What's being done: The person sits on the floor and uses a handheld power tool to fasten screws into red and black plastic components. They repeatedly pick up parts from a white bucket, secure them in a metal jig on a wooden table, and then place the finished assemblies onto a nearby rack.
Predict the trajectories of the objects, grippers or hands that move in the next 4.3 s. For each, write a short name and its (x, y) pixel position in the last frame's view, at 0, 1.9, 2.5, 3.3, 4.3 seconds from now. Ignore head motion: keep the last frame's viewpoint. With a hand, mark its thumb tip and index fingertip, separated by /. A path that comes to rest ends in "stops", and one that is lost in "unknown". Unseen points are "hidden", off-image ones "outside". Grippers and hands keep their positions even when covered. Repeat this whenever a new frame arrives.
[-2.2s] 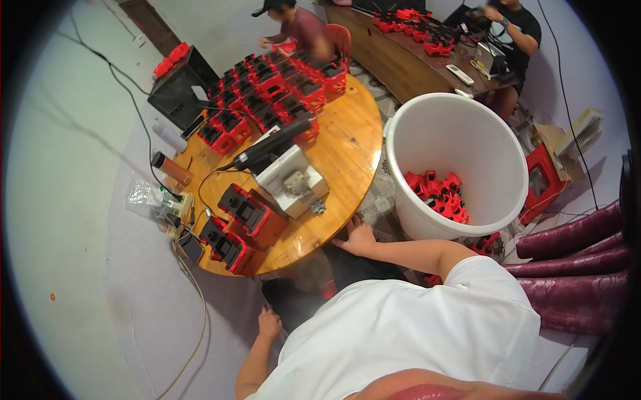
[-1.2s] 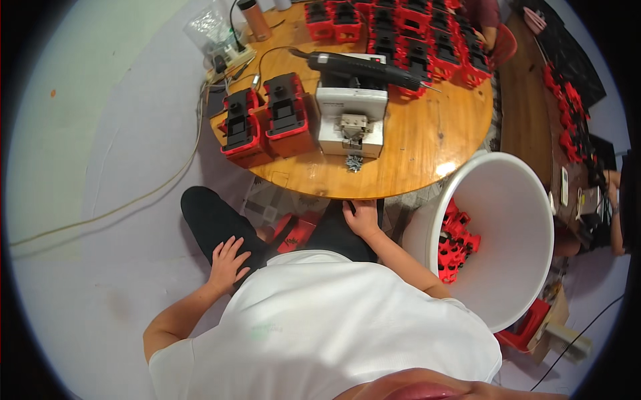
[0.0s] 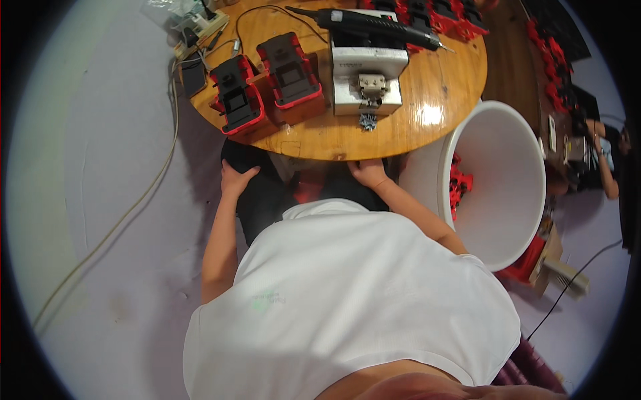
black electric screwdriver: (379, 28) (377, 26) (427, 39) (412, 75) (406, 75)
left hand: (257, 169)/(221, 159) (250, 183)/(241, 191) (185, 122)/(188, 110) (231, 174)/(232, 184) (238, 71)/(228, 62)
right hand: (348, 159)/(348, 143) (390, 23)/(391, 4) outside (421, 21)/(413, 14) (397, 42)/(421, 41)

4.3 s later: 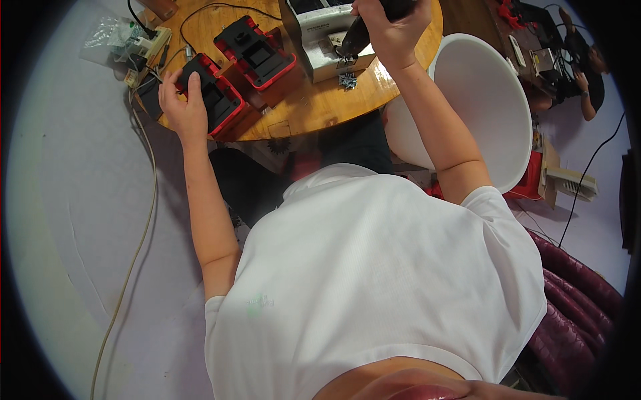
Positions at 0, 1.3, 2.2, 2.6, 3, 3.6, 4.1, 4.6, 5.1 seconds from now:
black electric screwdriver: (376, 18) (330, 15) (289, 9) (368, 19) (370, 18) (320, 33) (240, 59) (271, 46) (354, 29)
left hand: (196, 73)/(183, 69) (238, 64)/(236, 48) (273, 78)/(265, 60) (270, 76)/(261, 56) (207, 73)/(190, 61) (221, 71)/(200, 57) stops
right hand: outside outside outside outside outside outside (213, 15)/outside outside outside

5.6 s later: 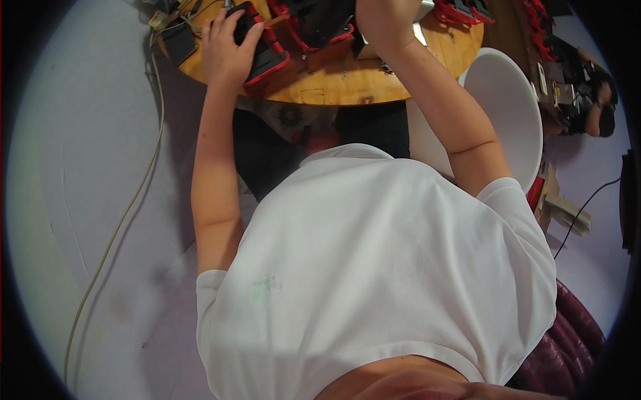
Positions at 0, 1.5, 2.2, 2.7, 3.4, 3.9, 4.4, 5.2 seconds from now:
black electric screwdriver: (330, 16) (433, 22) (431, 19) (292, 24) (220, 36) (427, 10) (428, 18) outside
left hand: (261, 25)/(241, 11) (250, 31)/(238, 21) (253, 30)/(239, 19) (251, 38)/(215, 20) (254, 37)/(229, 22) (255, 36)/(219, 20) (250, 38)/(217, 22) (254, 40)/(219, 24)
right hand: outside outside outside outside (177, 67)/(175, 1) outside outside unknown

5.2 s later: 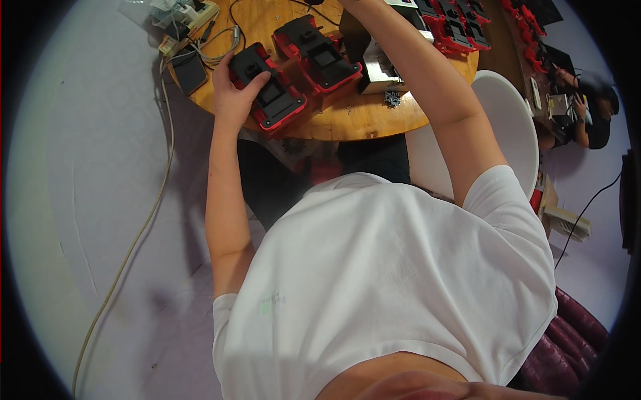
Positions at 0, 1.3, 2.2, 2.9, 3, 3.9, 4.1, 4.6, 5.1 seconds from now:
black electric screwdriver: (317, 2) (430, 41) (357, 10) (279, 5) (278, 6) (273, 9) (274, 11) (418, 38) (419, 50)
left hand: (267, 73)/(231, 54) (298, 67)/(282, 43) (298, 68)/(281, 43) (307, 64)/(289, 43) (308, 65)/(290, 44) (307, 65)/(289, 43) (308, 66)/(289, 45) (300, 62)/(285, 42) (298, 62)/(282, 42)
right hand: outside outside outside outside outside outside outside outside (418, 4)/outside

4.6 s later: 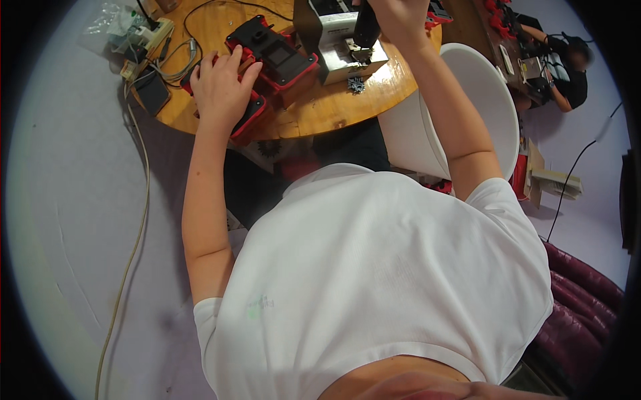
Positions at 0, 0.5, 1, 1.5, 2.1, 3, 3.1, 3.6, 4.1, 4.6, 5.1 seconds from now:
black electric screwdriver: (369, 18) (373, 30) (204, 25) (192, 33) (367, 24) (189, 37) (161, 54) (155, 65) (190, 25) (340, 6) (297, 49)
red and black plastic assembly: (273, 52) (273, 52) (273, 52) (273, 52) (273, 52) (273, 52) (273, 52) (273, 52) (273, 52) (278, 49) (241, 134)
left hand: (257, 64)/(239, 47) (255, 64)/(236, 47) (229, 79)/(212, 63) (229, 79)/(214, 65) (223, 81)/(210, 68) (228, 79)/(213, 63) (229, 80)/(212, 63) (232, 79)/(215, 62) (233, 71)/(215, 62) (279, 33)/(247, 27) (250, 90)/(241, 91)
right hand: outside outside outside outside outside outside (127, 5)/outside (113, 37)/(124, 12) outside outside (283, 74)/(298, 45)

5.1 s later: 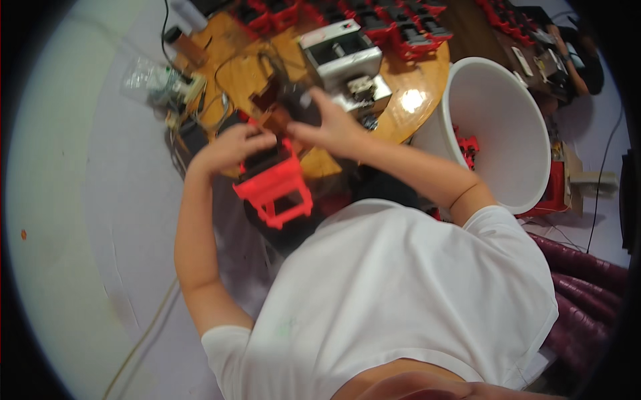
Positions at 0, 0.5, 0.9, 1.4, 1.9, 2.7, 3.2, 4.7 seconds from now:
black electric screwdriver: (299, 103) (287, 106) (284, 109) (265, 109) (290, 99) (358, 80) (381, 77) (321, 86)
red and black plastic assembly: (270, 178) (184, 81) (503, 145) (484, 160) (484, 160) hidden hidden hidden
red and black plastic assembly: (419, 32) (419, 32) (419, 32) (421, 25) (441, 47) (275, 101) (283, 101) (287, 101)
left hand: (270, 141)/(266, 141) (172, 21)/(211, 12) (508, 102)/(492, 94) (426, 45)/(420, 29) (437, 58)/(435, 42) (295, 124)/(280, 105) (305, 150)/(278, 106) (251, 96)/(222, 81)
right hand: (290, 127)/(300, 99) (279, 128)/(288, 105) (284, 139)/(286, 119) (275, 146)/(271, 136) (270, 142)/(266, 123) (326, 42)/(335, 30) (376, 26)/(388, 20) (306, 21)/(322, 5)

